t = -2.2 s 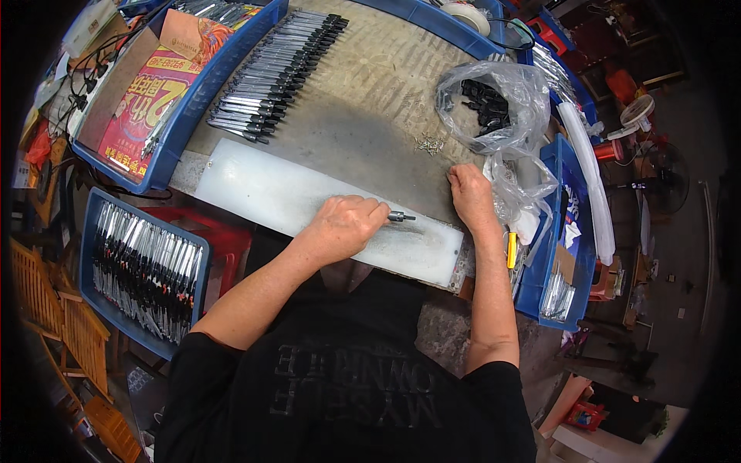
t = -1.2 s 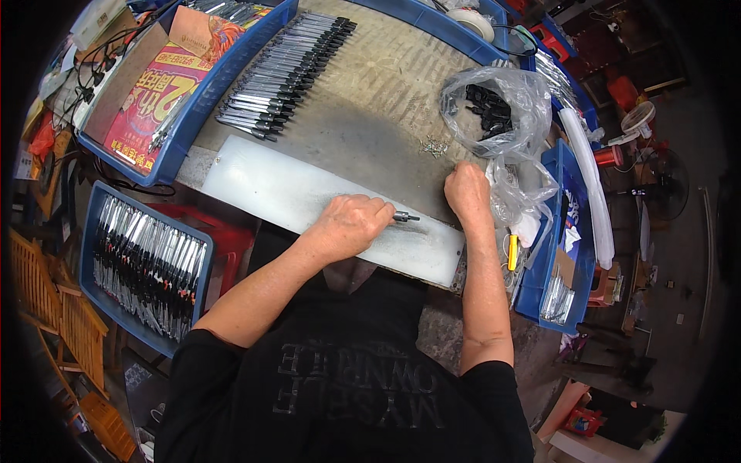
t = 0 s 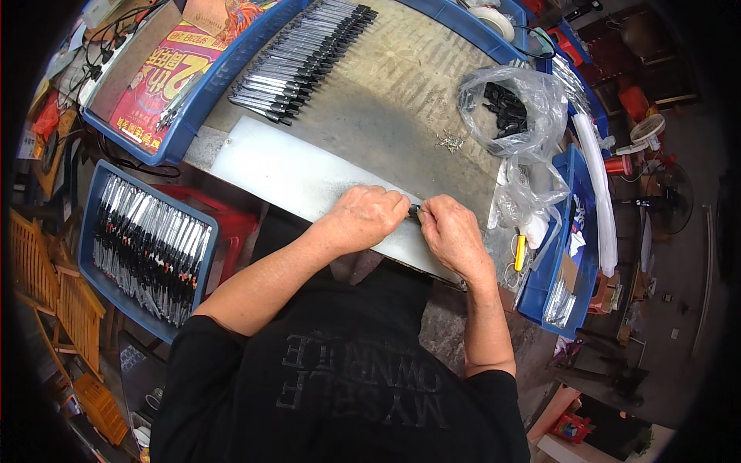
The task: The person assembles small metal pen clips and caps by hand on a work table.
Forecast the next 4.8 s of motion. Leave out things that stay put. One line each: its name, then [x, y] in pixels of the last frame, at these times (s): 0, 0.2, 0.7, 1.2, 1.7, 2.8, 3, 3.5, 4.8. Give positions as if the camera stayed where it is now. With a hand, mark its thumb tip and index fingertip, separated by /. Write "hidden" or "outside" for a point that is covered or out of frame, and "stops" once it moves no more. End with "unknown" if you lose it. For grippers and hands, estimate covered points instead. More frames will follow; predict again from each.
clear pens with black grips: [411, 210] [412, 210] [410, 207] [412, 213] [343, 138] [293, 92] hidden hidden hidden
left hand: [395, 212]/[394, 207] [395, 212]/[394, 207] [397, 210]/[394, 203] [401, 214]/[399, 208] [337, 147]/[336, 134] [287, 86]/[299, 73] [291, 86]/[300, 73] [188, 74]/[184, 72] [392, 185]/[393, 182]
right hand: [426, 213]/[431, 212] [426, 211]/[431, 211] [428, 206]/[432, 205] [424, 207]/[430, 210] [429, 206]/[430, 207] [426, 206]/[428, 210] [428, 208]/[430, 210] [427, 208]/[430, 211] [392, 222]/[391, 215]

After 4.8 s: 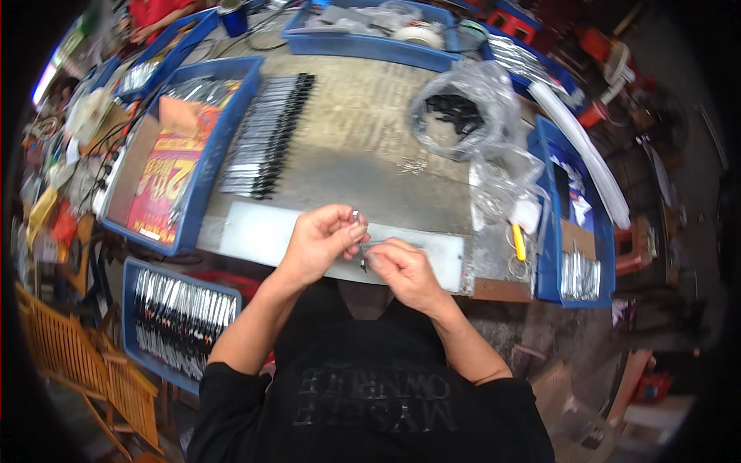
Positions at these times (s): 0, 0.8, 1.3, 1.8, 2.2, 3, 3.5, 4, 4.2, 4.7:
clear pen barrel: [359, 237] [343, 244] [344, 248] [347, 253] [346, 256] stops
left hand: [361, 225]/[363, 222] [341, 231]/[341, 226] [342, 231]/[344, 230] [347, 237]/[347, 237] [345, 241]/[347, 240] [341, 243]/[342, 243] stops
right hand: [375, 256]/[375, 250] [532, 243]/[533, 238] [575, 267]/[583, 263] [572, 266]/[582, 264] [572, 264]/[578, 264] stops

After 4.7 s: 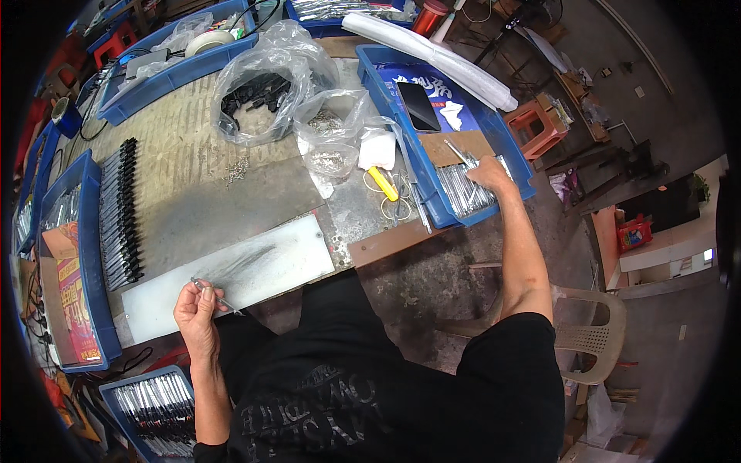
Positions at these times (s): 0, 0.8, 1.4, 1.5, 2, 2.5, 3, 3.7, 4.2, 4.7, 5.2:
bunch of clear pen barrels: [470, 162] [470, 162] [490, 156] [496, 151] [410, 147] [318, 196] [341, 195] [489, 128] [476, 162] stops
right hand: [474, 175]/[482, 172] [475, 172]/[480, 169] [486, 163]/[485, 156] [492, 159]/[490, 154] [412, 153]/[401, 132] [338, 200]/[331, 184] [352, 198]/[346, 180] [491, 138]/[489, 128] [482, 172]/[479, 164] [479, 175]/[477, 171] [477, 171]/[485, 168]

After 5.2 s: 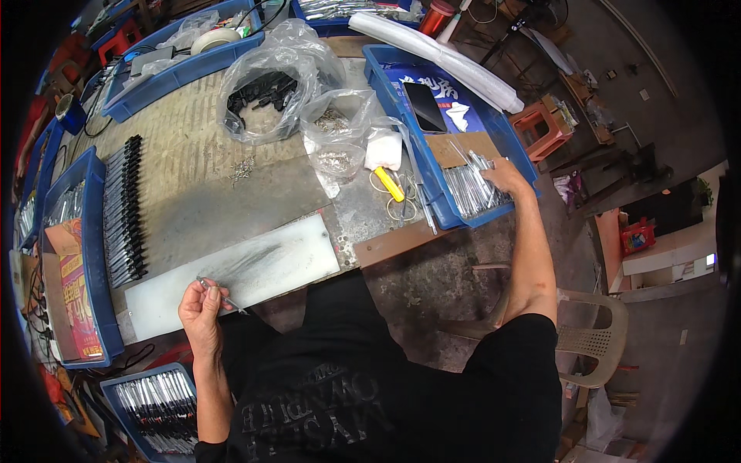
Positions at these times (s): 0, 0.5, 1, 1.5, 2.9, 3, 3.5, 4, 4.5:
clear pen barrel: [221, 296] [222, 295] [225, 296] [228, 297] [229, 297] [229, 297] [228, 296] [236, 294] [267, 279]
bunch of clear pen barrels: [480, 166] [494, 163] [480, 123] [324, 186] [319, 198] stops
clear pen barrel: hidden hidden hidden hidden [342, 215] [342, 215] [345, 219] [334, 236] [291, 265]
left hand: [214, 286]/[214, 283] [214, 285]/[215, 282] [216, 286]/[217, 281] [222, 288]/[222, 284] [224, 289]/[224, 285] [224, 290]/[224, 285] [223, 287]/[223, 282] [229, 283]/[232, 280] [260, 267]/[266, 262]
right hand: [482, 173]/[490, 170] [490, 163]/[496, 159] [475, 124]/[483, 124] [329, 189]/[339, 179] [360, 196]/[359, 188] [361, 199]/[360, 192] [355, 223]/[360, 218] [337, 233]/[341, 229] [292, 263]/[287, 260]

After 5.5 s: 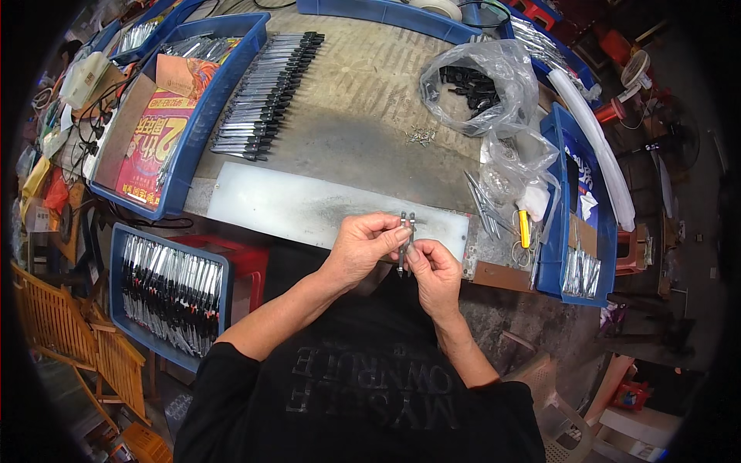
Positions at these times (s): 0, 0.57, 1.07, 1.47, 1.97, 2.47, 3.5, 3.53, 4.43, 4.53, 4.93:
clear pen barrel: [402, 244] [402, 247] [401, 247] [399, 246] [404, 250] [417, 250] [409, 238] [410, 238] [385, 213] stops
clear pen barrel: [410, 243] [408, 245] [407, 247] [405, 246] [408, 251] [420, 250] [411, 242] [411, 242] [387, 218] stops
black pen grips: hidden hidden hidden hidden hidden hidden hidden hidden hidden [459, 90] [454, 138]
left hand: [406, 231]/[411, 232] [408, 233]/[412, 232] [407, 234]/[411, 234] [407, 233]/[410, 235] [410, 236]/[409, 238] [410, 256]/[408, 250] [404, 244]/[401, 241] [403, 243]/[400, 240] [382, 218]/[375, 212] [382, 217]/[376, 210] [383, 217]/[379, 207]
right hand: [409, 250]/[406, 248] [407, 249]/[402, 250] [405, 250]/[400, 251] [403, 249]/[398, 250] [403, 250]/[401, 254] [420, 248]/[425, 251] [421, 230]/[418, 238] [420, 230]/[417, 238] [456, 98]/[458, 93] [461, 95]/[462, 93] [455, 135]/[454, 127]

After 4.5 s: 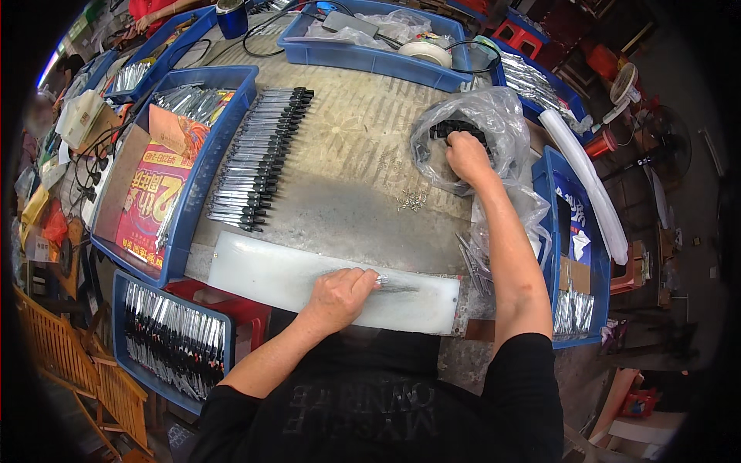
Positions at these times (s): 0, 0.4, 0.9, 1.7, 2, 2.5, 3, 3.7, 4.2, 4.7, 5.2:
clear pen barrel: [377, 279] [377, 280] [388, 296] [389, 307] [389, 311] [384, 315] hidden hidden [391, 322] [392, 318] [393, 315]
clear pen barrel: [379, 284] [378, 285] [389, 301] [390, 311] [390, 315] [384, 319] hidden hidden [391, 326] [393, 322] [393, 319]
black pen grips: [449, 141] [444, 206] [421, 289] [411, 306] [403, 311] [399, 315] [390, 331] [399, 327] [400, 322] [401, 318] [402, 315]
left hand: [375, 284]/[369, 278] [376, 284]/[372, 277] [387, 304]/[379, 296] unknown
right hand: [451, 147]/[452, 143] [444, 203]/[444, 193] [434, 289]/[436, 278] [422, 307]/[425, 297] [413, 312]/[418, 303] [405, 320]/[405, 303] [392, 337]/[394, 324] [401, 331]/[403, 316] [406, 325]/[408, 314] [405, 321]/[408, 310] [405, 318]/[409, 307]

